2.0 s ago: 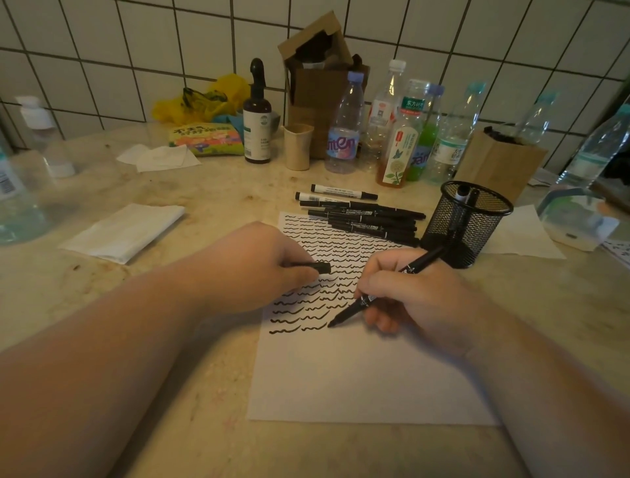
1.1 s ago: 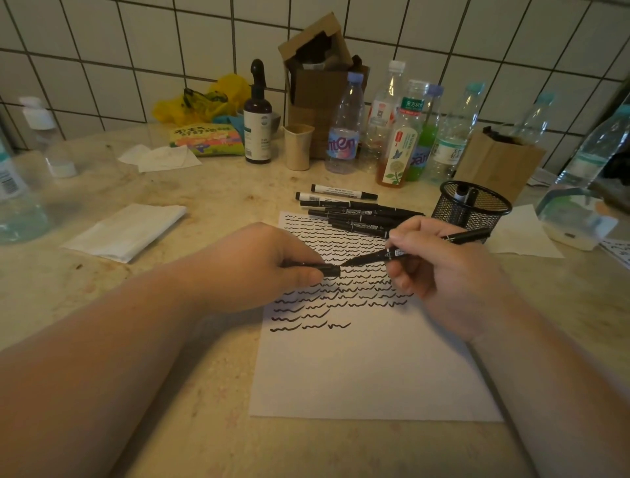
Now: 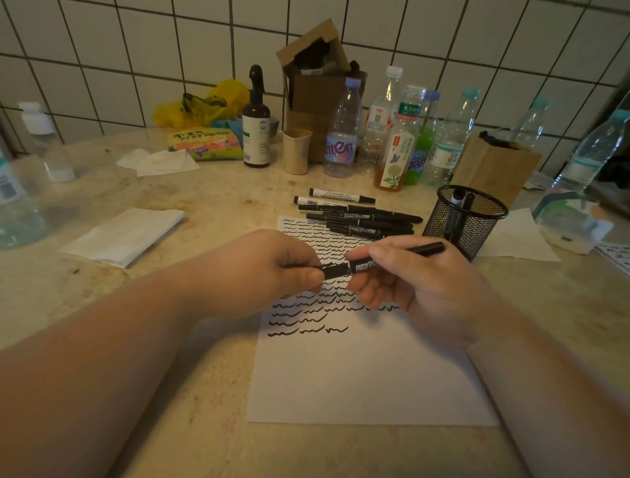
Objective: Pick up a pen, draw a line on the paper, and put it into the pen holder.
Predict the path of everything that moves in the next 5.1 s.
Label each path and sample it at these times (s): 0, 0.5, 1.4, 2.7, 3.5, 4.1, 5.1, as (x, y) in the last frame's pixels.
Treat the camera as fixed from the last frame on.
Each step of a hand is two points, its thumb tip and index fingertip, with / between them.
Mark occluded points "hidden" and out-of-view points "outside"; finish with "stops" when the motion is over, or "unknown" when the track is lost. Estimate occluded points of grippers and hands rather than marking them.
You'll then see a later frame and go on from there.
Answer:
black marker pen: (379, 260) (391, 234) hidden hidden hidden hidden hidden
black marker pen: hidden hidden (382, 236) (407, 256) (427, 263) (408, 273) (409, 252)
black pen cap: (331, 271) (335, 237) hidden hidden hidden hidden hidden
black pen cap: hidden hidden hidden (352, 284) (320, 261) (321, 274) (321, 271)
left hand: (325, 272)/(324, 288) (332, 252)/(336, 248) (322, 246)/(323, 248) (335, 271)/(339, 259) (319, 265)/(318, 288) (324, 275)/(317, 284) (325, 274)/(326, 278)
right hand: (376, 248)/(348, 254) (398, 222)/(375, 225) (495, 189)/(535, 160) (367, 269)/(359, 266) (398, 254)/(397, 273) (375, 271)/(375, 296) (391, 231)/(377, 250)

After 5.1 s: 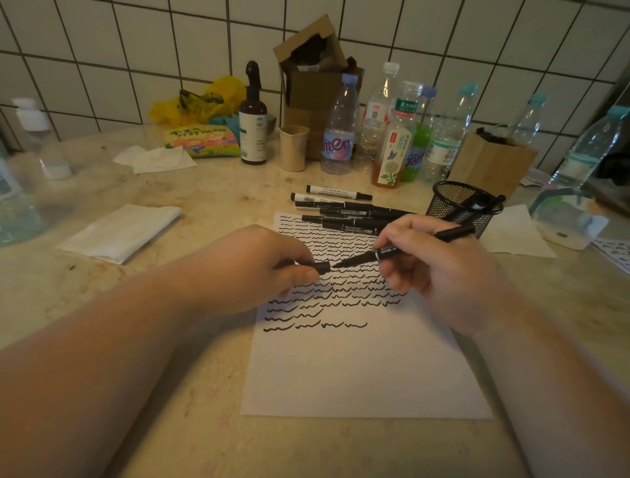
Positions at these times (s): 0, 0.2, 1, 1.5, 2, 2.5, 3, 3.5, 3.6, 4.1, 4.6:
black marker pen: (404, 247) (401, 248) (390, 235) (506, 192) hidden hidden hidden hidden hidden hidden hidden
black marker pen: hidden hidden hidden (371, 230) (371, 230) (371, 230) (365, 258) (415, 247) (403, 258) (442, 255) (412, 268)
black pen cap: (317, 267) (320, 264) (341, 244) hidden hidden hidden hidden hidden hidden hidden hidden
black pen cap: hidden hidden hidden hidden hidden hidden (325, 246) (357, 265) (347, 269) (327, 291) (318, 261)
left hand: (321, 270)/(322, 273) (322, 269)/(324, 270) (333, 244)/(339, 251) (324, 259)/(325, 263) (323, 258)/(325, 260) (325, 259)/(327, 260) (323, 258)/(323, 261) (336, 271)/(333, 270) (343, 274)/(339, 270) (332, 290)/(312, 322) (322, 265)/(317, 270)
right hand: (387, 226)/(373, 246) (392, 230)/(371, 242) (389, 218)/(376, 229) (511, 171)/(488, 175) (469, 190)/(488, 173) (369, 257)/(375, 233) (381, 268)/(373, 255) (368, 264)/(366, 257) (365, 250)/(348, 259) (415, 245)/(402, 262) (388, 243)/(395, 280)

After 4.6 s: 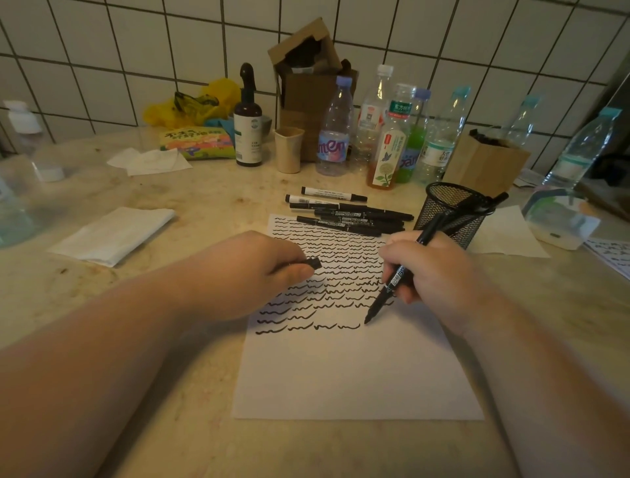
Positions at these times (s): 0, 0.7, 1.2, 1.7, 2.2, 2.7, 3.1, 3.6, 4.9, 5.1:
black marker pen: (403, 269) (410, 270) (397, 245) (373, 256) (413, 213) (477, 194) hidden hidden hidden hidden
black marker pen: (339, 226) (339, 226) (339, 226) (339, 226) (339, 226) (339, 226) (339, 226) (337, 229) (446, 249) (457, 262)
black pen cap: (311, 263) (307, 266) (308, 262) (329, 268) (355, 227) hidden hidden hidden hidden hidden
black pen cap: hidden hidden hidden hidden hidden hidden hidden (309, 220) (326, 295) (324, 266)
left hand: (314, 266)/(310, 272) (311, 268)/(306, 274) (313, 268)/(316, 268) (322, 274)/(323, 283) (335, 235)/(340, 254) (321, 259)/(323, 263) (319, 267)/(320, 273) (315, 265)/(320, 269) (322, 290)/(317, 309) (329, 271)/(324, 281)
right hand: (381, 244)/(388, 281) (387, 247)/(394, 281) (388, 222)/(372, 240) (360, 253)/(353, 255) (412, 200)/(396, 209) (466, 195)/(503, 171) (379, 238)/(367, 233) (350, 235)/(356, 228) (409, 234)/(399, 257) (424, 247)/(412, 265)

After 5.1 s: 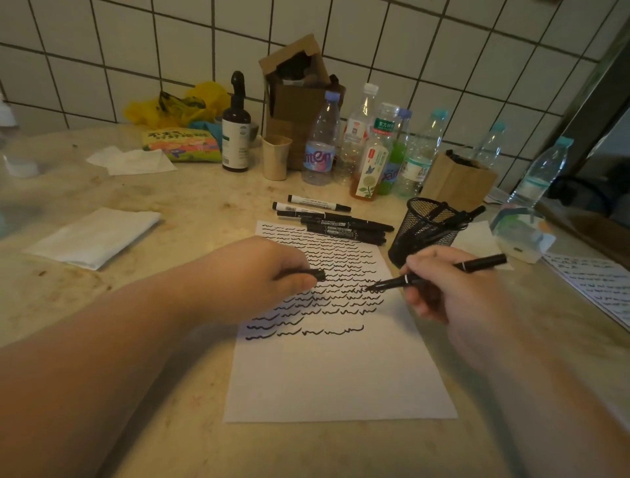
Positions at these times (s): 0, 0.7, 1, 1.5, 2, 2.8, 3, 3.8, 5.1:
black marker pen: (436, 273) (428, 304) (433, 303) (429, 290) (387, 290) (381, 291) (380, 293) (441, 214) hidden
black pen cap: (313, 274) (307, 284) (306, 285) (314, 287) (319, 285) (338, 283) (334, 287) hidden hidden
left hand: (318, 279)/(313, 288) (310, 288)/(302, 289) (309, 288)/(302, 289) (316, 291)/(319, 287) (321, 289)/(323, 287) (339, 287)/(332, 284) (332, 291)/(338, 283) (304, 259)/(318, 249) (340, 295)/(339, 290)
right hand: (406, 259)/(396, 275) (399, 293)/(394, 312) (405, 293)/(399, 313) (410, 272)/(397, 287) (404, 284)/(380, 281) (394, 285)/(377, 293) (387, 284)/(373, 290) (444, 185)/(457, 177) (367, 270)/(352, 277)

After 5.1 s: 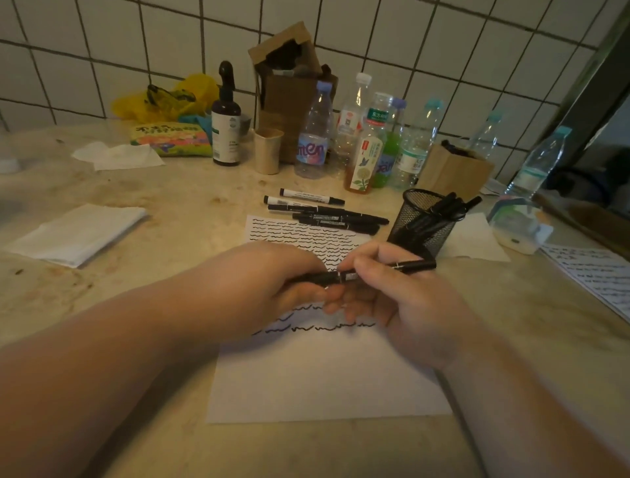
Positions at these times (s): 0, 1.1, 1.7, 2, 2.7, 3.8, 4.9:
black marker pen: (369, 273) (428, 269) (418, 276) (425, 275) (386, 269) (477, 195) hidden
black pen cap: (321, 279) (280, 269) (283, 268) (283, 269) (305, 277) (437, 198) hidden
left hand: (330, 290)/(330, 284) (286, 271)/(290, 272) (289, 272)/(291, 272) (290, 273)/(290, 273) (307, 281)/(313, 278) (315, 277)/(326, 253) (316, 271)/(320, 259)
right hand: (357, 263)/(341, 271) (398, 255)/(395, 269) (395, 265)/(396, 291) (406, 263)/(403, 286) (381, 255)/(359, 258) (482, 184)/(461, 182) (348, 231)/(342, 218)

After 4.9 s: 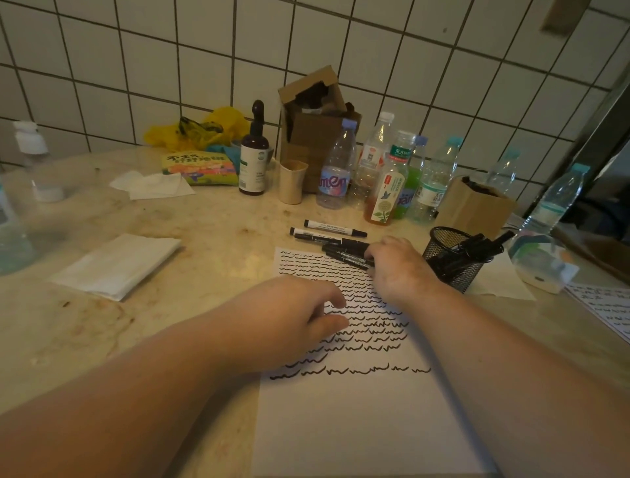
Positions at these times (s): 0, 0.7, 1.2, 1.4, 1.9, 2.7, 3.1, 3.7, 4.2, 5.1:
black marker pen: (356, 260) (360, 272) (397, 283) (401, 301) (393, 314) (345, 372) (380, 357) (399, 319) (388, 317) (436, 243)
black pen cap: hidden hidden (355, 296) (356, 309) (321, 288) (322, 301) (324, 303) (329, 309) (338, 317) hidden
left hand: (352, 313)/(352, 298) (342, 308)/(341, 296) (347, 296)/(354, 301) (351, 297)/(344, 325) (323, 292)/(319, 313) (320, 303)/(316, 317) (321, 305)/(314, 323) (324, 309)/(338, 322) (329, 310)/(337, 329) (339, 311)/(335, 312)
right hand: (373, 266)/(366, 252) (369, 273)/(371, 269) (366, 279)/(358, 284) (377, 278)/(374, 305) (359, 308)/(357, 327) (315, 359)/(311, 381) (349, 342)/(343, 361) (389, 306)/(376, 312) (381, 309)/(363, 314) (450, 219)/(492, 179)

